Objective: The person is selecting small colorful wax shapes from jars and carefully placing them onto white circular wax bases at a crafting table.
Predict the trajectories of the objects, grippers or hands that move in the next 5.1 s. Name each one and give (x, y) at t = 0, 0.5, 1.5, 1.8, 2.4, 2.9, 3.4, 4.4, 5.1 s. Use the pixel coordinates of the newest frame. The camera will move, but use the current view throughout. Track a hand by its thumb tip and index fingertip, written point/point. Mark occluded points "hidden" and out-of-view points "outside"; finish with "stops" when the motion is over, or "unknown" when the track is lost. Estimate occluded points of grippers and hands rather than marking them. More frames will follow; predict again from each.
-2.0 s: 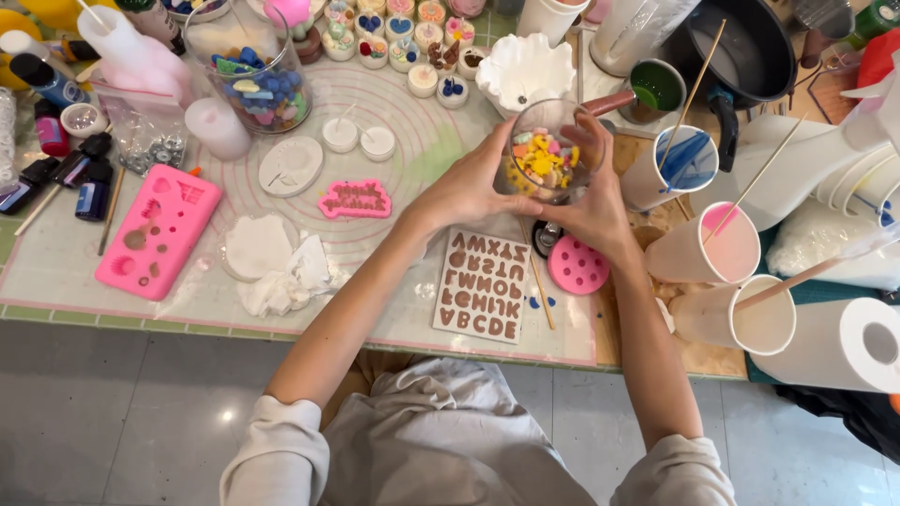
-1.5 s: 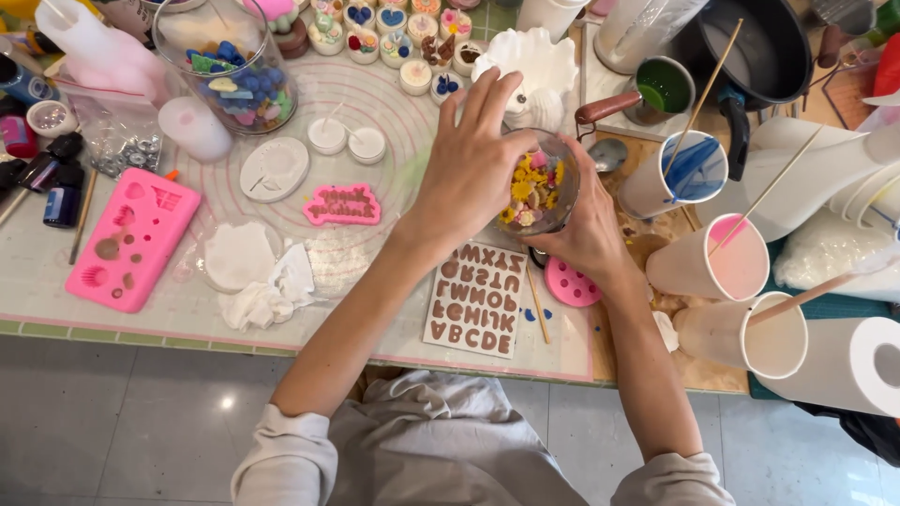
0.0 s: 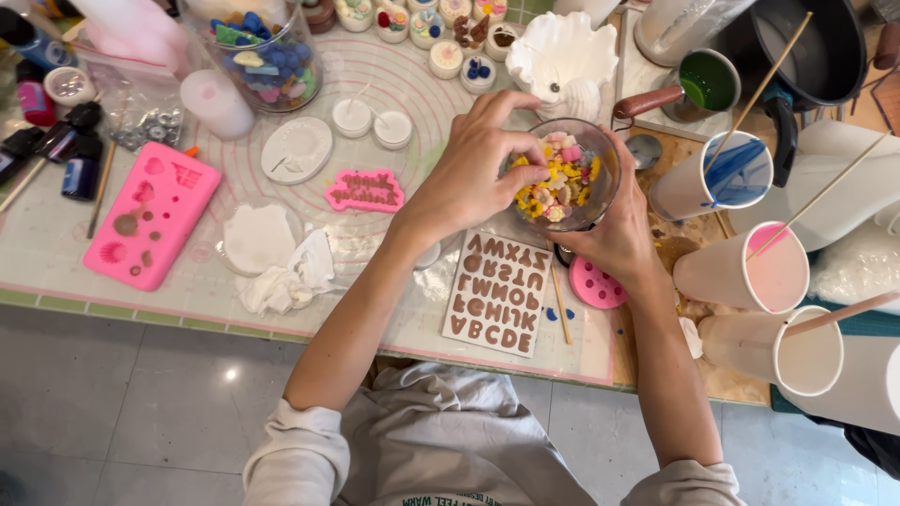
yellow wax sunflower: hidden (416, 234) (418, 263) (402, 258) (433, 232) (447, 231) (434, 234) (425, 236) (424, 240)
left hand: (544, 179)/(539, 169) (411, 230)/(407, 224) (412, 265)/(408, 257) (393, 261)/(388, 254) (424, 231)/(420, 225) (398, 241)/(393, 222) (398, 245)/(399, 223) (399, 249)/(407, 232) (402, 250)/(404, 233)
right hand: (537, 229)/(607, 126) (536, 226)/(617, 124) (423, 287)/(439, 225) (422, 281)/(417, 209) (439, 245)/(434, 216) (459, 234)/(446, 218) (444, 240)/(440, 226) (437, 238)/(434, 224) (439, 245)/(429, 219)

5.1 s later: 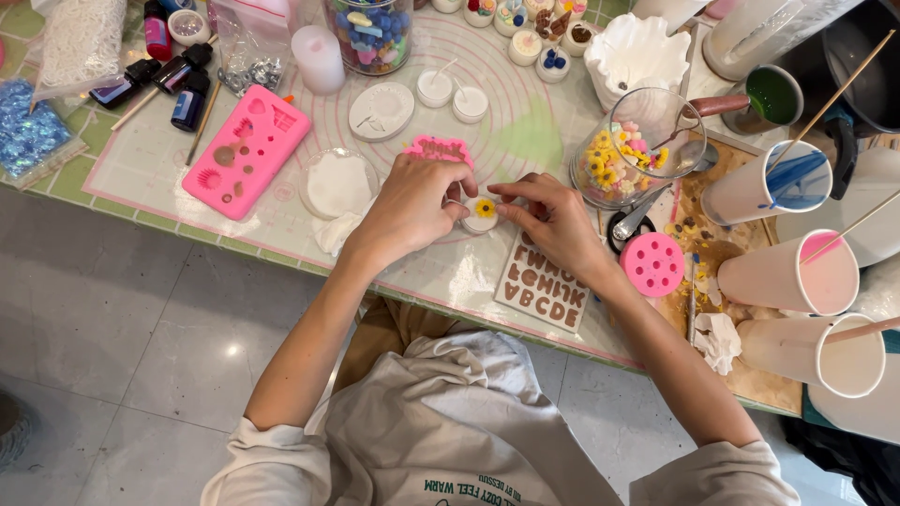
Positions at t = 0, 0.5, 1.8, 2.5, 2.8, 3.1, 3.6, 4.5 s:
left hand: (465, 215)/(468, 198) (467, 211)/(471, 195) (605, 154)/(610, 144) (587, 173)/(590, 169) (582, 173)/(587, 168) (586, 168)/(586, 164) (587, 172)/(590, 167) (602, 160)/(607, 160)
right hand: (499, 214)/(492, 189) (501, 221)/(492, 203) (590, 209)/(677, 111) (583, 214)/(667, 117) (583, 214)/(668, 117) (582, 214)/(668, 118) (583, 214)/(665, 120) (582, 211)/(672, 115)

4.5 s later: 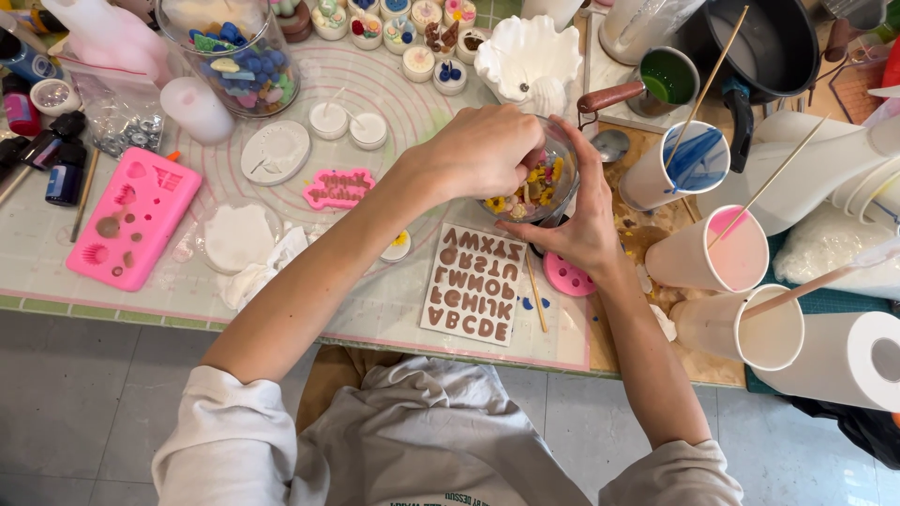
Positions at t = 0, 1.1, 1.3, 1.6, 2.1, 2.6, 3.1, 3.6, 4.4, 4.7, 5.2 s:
left hand: (512, 172)/(517, 171) (505, 170)/(512, 159) (473, 184)/(473, 178) (382, 248)/(382, 242) (378, 246)/(378, 236) (377, 244)/(377, 241) (514, 160)/(509, 159) (320, 28)/(309, 14) (206, 77)/(221, 53) (227, 47)/(240, 25) (269, 71)/(284, 69)
right hand: (501, 227)/(566, 121) (501, 227)/(567, 121) (503, 222)/(570, 119) (517, 205)/(588, 112) (521, 206)/(597, 106) (519, 210)/(594, 106) (512, 222)/(578, 115) stops

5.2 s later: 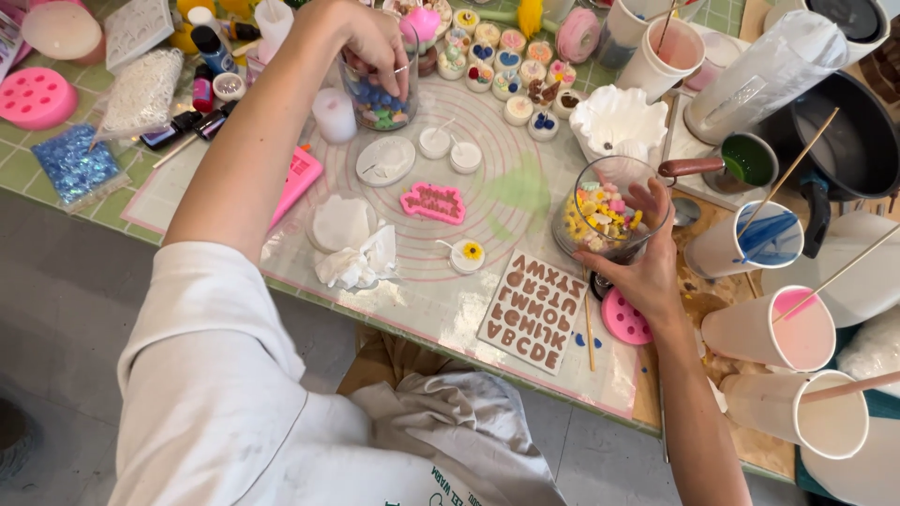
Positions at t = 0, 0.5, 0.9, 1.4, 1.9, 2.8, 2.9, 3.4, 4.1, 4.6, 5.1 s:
left hand: (393, 93)/(404, 94) (389, 96)/(399, 99) (389, 91)/(403, 104) (383, 89)/(405, 107) (388, 94)/(401, 107) (383, 88)/(398, 101) (384, 86)/(398, 100) (397, 94)/(405, 93) (389, 67)/(406, 84) (388, 98)/(398, 101) (386, 98)/(386, 88)

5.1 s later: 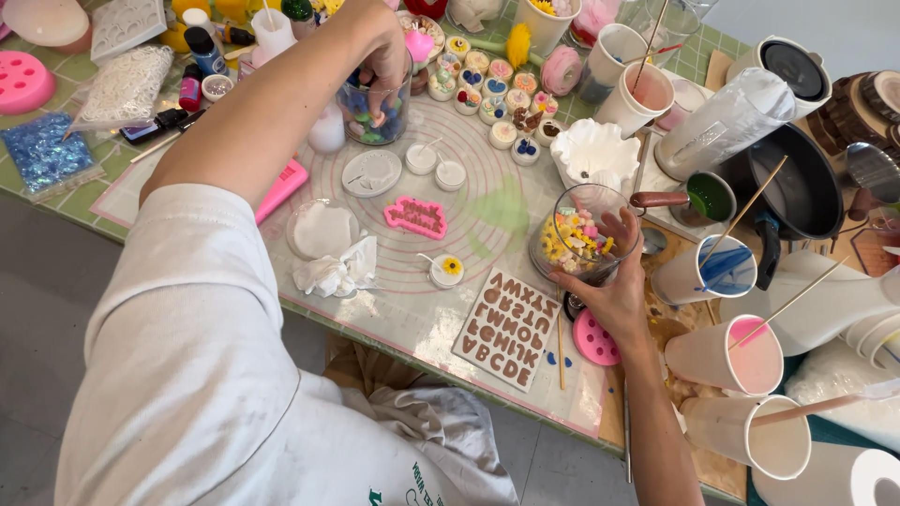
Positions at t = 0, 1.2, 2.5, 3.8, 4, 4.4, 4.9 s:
small peach wax shape: hidden (441, 281) hidden (495, 285) (493, 282) stops
left hand: (378, 114)/(378, 105) (439, 282)/(441, 268) (445, 284)/(443, 273) (489, 280)/(494, 261) (491, 272)/(495, 252) (481, 256)/(481, 238) (471, 257)/(470, 238)
right hand: (551, 276)/(625, 205) (562, 275)/(637, 207) (582, 272)/(598, 235) (616, 233)/(618, 225) (601, 250)/(607, 235) (590, 261)/(625, 235) (611, 225)/(618, 208)

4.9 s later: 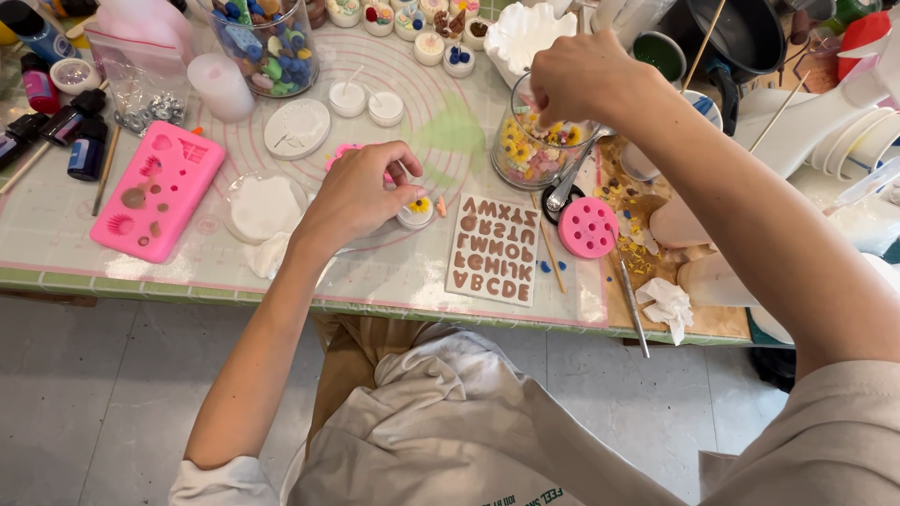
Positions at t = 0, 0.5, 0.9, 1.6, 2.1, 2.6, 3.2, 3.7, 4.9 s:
tiny dark pink wax shape: hidden hidden hidden hidden hidden hidden (522, 123) (431, 229) (415, 227)
left hand: (419, 196)/(412, 177) (414, 191)/(407, 174) (408, 188)/(400, 170) (401, 191)/(394, 176) (401, 194)/(394, 179) (394, 195)/(391, 179) (418, 177)/(415, 168) (427, 239)/(419, 227) (420, 237)/(408, 226)
right hand: (552, 125)/(555, 106) (537, 145)/(532, 120) (547, 138)/(537, 115) (555, 133)/(545, 113) (561, 139)/(556, 124) (584, 124)/(582, 113) (533, 131)/(522, 130) (451, 234)/(444, 222) (468, 225)/(464, 215)

